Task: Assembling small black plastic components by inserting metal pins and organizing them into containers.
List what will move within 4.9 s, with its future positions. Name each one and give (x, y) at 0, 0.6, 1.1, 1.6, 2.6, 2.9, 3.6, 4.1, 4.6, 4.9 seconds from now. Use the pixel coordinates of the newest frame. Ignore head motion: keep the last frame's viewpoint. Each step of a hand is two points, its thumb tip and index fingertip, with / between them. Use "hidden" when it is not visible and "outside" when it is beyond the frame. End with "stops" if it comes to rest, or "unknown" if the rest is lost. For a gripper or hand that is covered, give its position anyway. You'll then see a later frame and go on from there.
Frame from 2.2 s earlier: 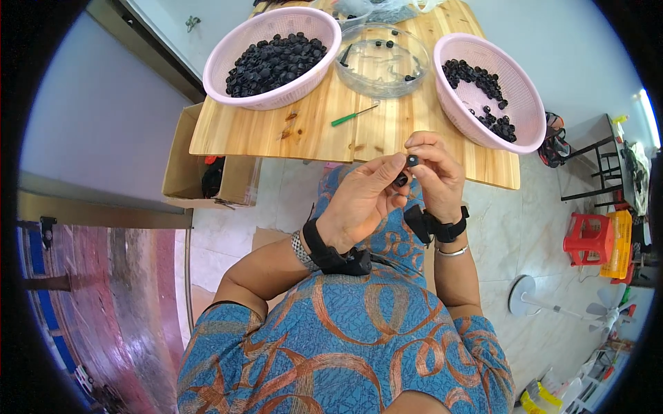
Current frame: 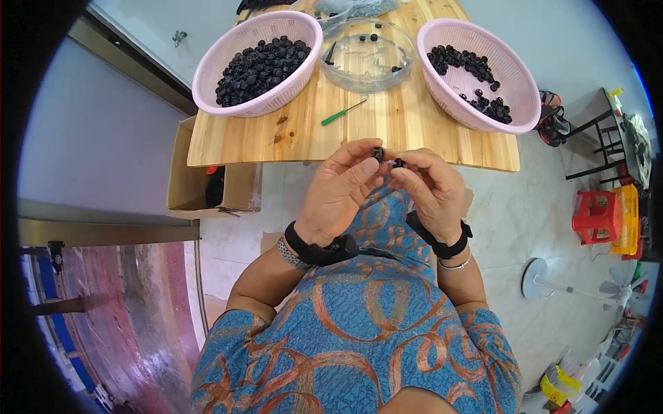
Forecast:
black plastic cap: (377, 154) (370, 158) (373, 162) (377, 166) (384, 165) (382, 159) (397, 182) (373, 154) stops
black plastic insert with metal pin: (399, 164) (384, 164) (386, 166) (384, 168) (393, 172) (397, 172) (406, 172) (401, 166) (392, 160) (395, 161)
left hand: (366, 164)/(374, 143) (359, 165)/(371, 145) (361, 168)/(370, 147) (363, 173)/(373, 150) (374, 176)/(381, 152) (376, 173)/(379, 148) (391, 188)/(397, 172) (361, 159)/(371, 141) (362, 158)/(373, 141) (367, 158)/(377, 141)
right hand: (397, 174)/(398, 156) (388, 175)/(397, 164) (390, 178)/(398, 164) (390, 180)/(398, 168) (397, 179)/(395, 167) (401, 179)/(398, 166) (410, 177)/(408, 165) (403, 177)/(406, 162) (394, 173)/(399, 157) (396, 173)/(399, 157)

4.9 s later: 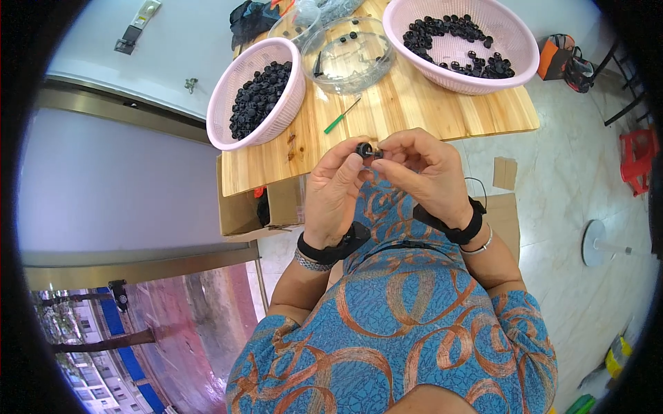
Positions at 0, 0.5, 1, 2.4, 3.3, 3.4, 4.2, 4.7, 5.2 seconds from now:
black plastic cap: (364, 150) (369, 150) (355, 147) (364, 153) (374, 163) (375, 167) (378, 187) (373, 173) (356, 155)
black plastic insert with metal pin: (379, 154) (406, 145) (369, 154) (371, 156) (379, 164) (379, 167) hidden hidden (361, 156)
left hand: (353, 158)/(361, 139) (359, 159)/(367, 140) (344, 156)/(351, 135) (356, 161)/(361, 141) (364, 169)/(371, 153) (365, 172)/(372, 156) (365, 184)/(386, 171) (360, 172)/(384, 166) (338, 152)/(368, 143)
right hand: (382, 165)/(384, 148) (409, 156)/(406, 136) (373, 164)/(378, 151) (378, 164)/(388, 156) (380, 172)/(389, 150) (381, 179)/(387, 151) (384, 199)/(380, 178) (375, 186)/(381, 165) (364, 166)/(358, 147)

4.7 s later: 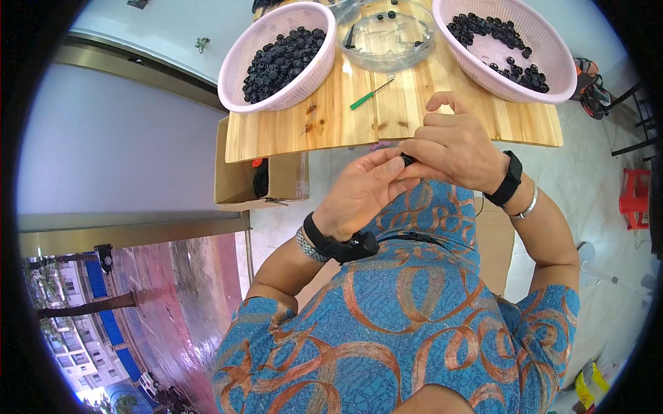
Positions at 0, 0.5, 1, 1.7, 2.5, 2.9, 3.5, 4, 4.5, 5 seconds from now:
black plastic cap: (407, 159) (396, 138) (393, 147) (382, 156) (382, 156) (380, 136) (388, 150) (396, 132) hidden hidden
black plastic insert with metal pin: hidden (401, 139) (398, 148) (388, 156) (387, 156) (384, 137) (393, 149) (400, 129) hidden hidden
left hand: (393, 156)/(416, 154) (376, 131)/(408, 127) (382, 151)/(399, 132) (379, 166)/(389, 146) (364, 146)/(386, 147) (366, 134)/(391, 128) (375, 144)/(398, 152) (378, 143)/(393, 136) (285, 77)/(292, 51) outside
right hand: (408, 173)/(418, 153) (403, 151)/(402, 129) (400, 160)/(398, 139) (393, 171)/(381, 142) (392, 169)/(384, 149) (385, 149)/(384, 134) (394, 163)/(390, 140) (407, 137)/(397, 129) (409, 135)/(399, 119) (427, 134)/(422, 119)

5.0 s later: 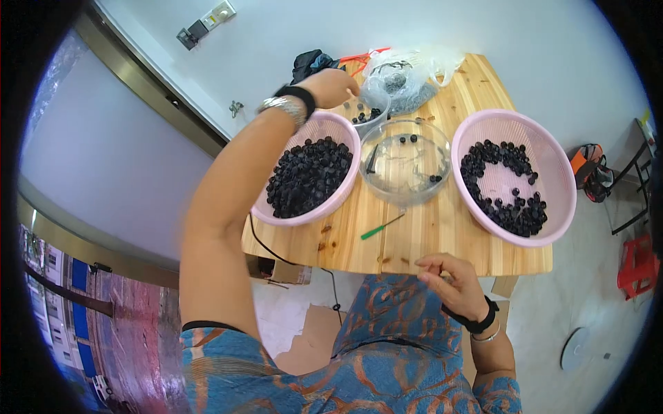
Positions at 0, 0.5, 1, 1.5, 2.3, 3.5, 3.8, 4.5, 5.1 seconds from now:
black plastic insert: hidden hidden hidden hidden (337, 284) (344, 261) hidden hidden (382, 242)
left hand: (348, 94)/(354, 90) (365, 116)/(365, 113) (368, 117)/(369, 115) (367, 111)/(364, 107) (328, 282)/(343, 277) (335, 263)/(342, 252) (379, 264)/(386, 257) (411, 279)/(414, 275) (371, 250)/(376, 235)
right hand: (423, 278)/(421, 263) (436, 281)/(437, 268) (441, 279)/(441, 266) (450, 286)/(452, 273) (421, 150)/(422, 149) (418, 170)/(418, 167) (417, 171)/(413, 163) (405, 160)/(409, 160) (400, 242)/(398, 232)

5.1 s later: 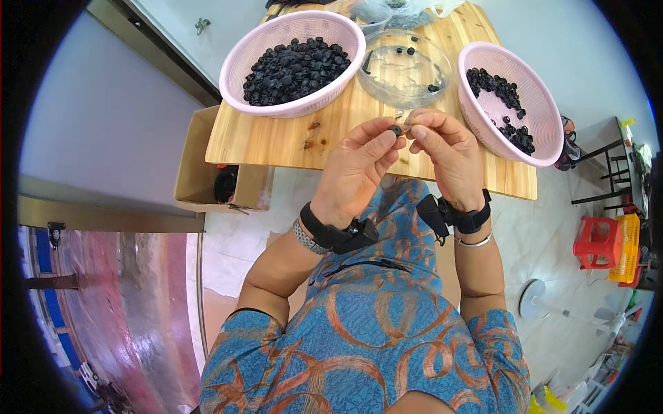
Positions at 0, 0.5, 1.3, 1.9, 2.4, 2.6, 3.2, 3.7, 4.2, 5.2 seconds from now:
black plastic insert: (396, 130) (408, 143) (408, 142) (414, 95) (400, 67) (397, 72) (429, 115) (437, 122) (441, 130) (430, 149)
small metal pin: (405, 126) (417, 139) (411, 139) (426, 109) (436, 88) (435, 82) (439, 110) hidden hidden (433, 145)
left hand: (383, 138)/(388, 123) (395, 150)/(400, 132) (396, 143)/(400, 134) (407, 99)/(411, 95) (396, 57)/(399, 61) (391, 66)/(398, 65) (416, 116)/(425, 104) (428, 127)/(434, 111) (433, 132)/(437, 118) (422, 154)/(429, 139)
right hand: (419, 130)/(415, 121) (427, 145)/(426, 138) (419, 150)/(424, 141) (428, 97)/(423, 95) (457, 77)/(445, 71) (449, 90)/(440, 81) (453, 121)/(452, 115) (460, 129)/(464, 125) (463, 138)/(466, 135) (532, 125)/(533, 120)

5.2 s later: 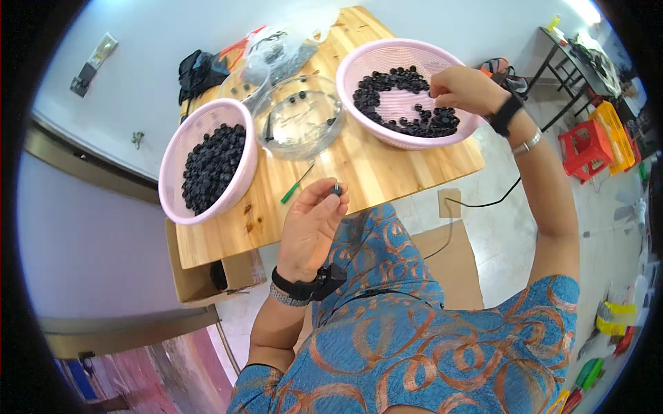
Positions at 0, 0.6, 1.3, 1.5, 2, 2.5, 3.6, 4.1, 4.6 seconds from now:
black plastic insert: (337, 190) (337, 192) (328, 181) (329, 193) (349, 214) (352, 215) (364, 214) (378, 194) (358, 206)
small metal pin: (338, 185) (338, 187) (326, 176) (327, 188) (348, 209) (352, 214) (361, 215) (377, 194) (353, 207)
black plastic cap: hidden hidden (336, 187) (338, 203) (351, 225) (351, 227) (364, 230) (337, 204) (336, 206)
left hand: (331, 199)/(332, 182) (330, 198)/(333, 183) (318, 193)/(323, 176) (318, 205)/(328, 188) (333, 216)/(349, 203) (334, 216)/(350, 211) (351, 219)/(365, 214) (322, 208)/(332, 190) (322, 218)/(328, 194)
right hand: (440, 99)/(440, 93) (424, 110)/(424, 108) (344, 196)/(344, 180) (344, 203)/(339, 187) (355, 222)/(344, 207) (356, 224)/(347, 209) (371, 222)/(359, 208) (382, 204)/(374, 188) (364, 217)/(356, 198)

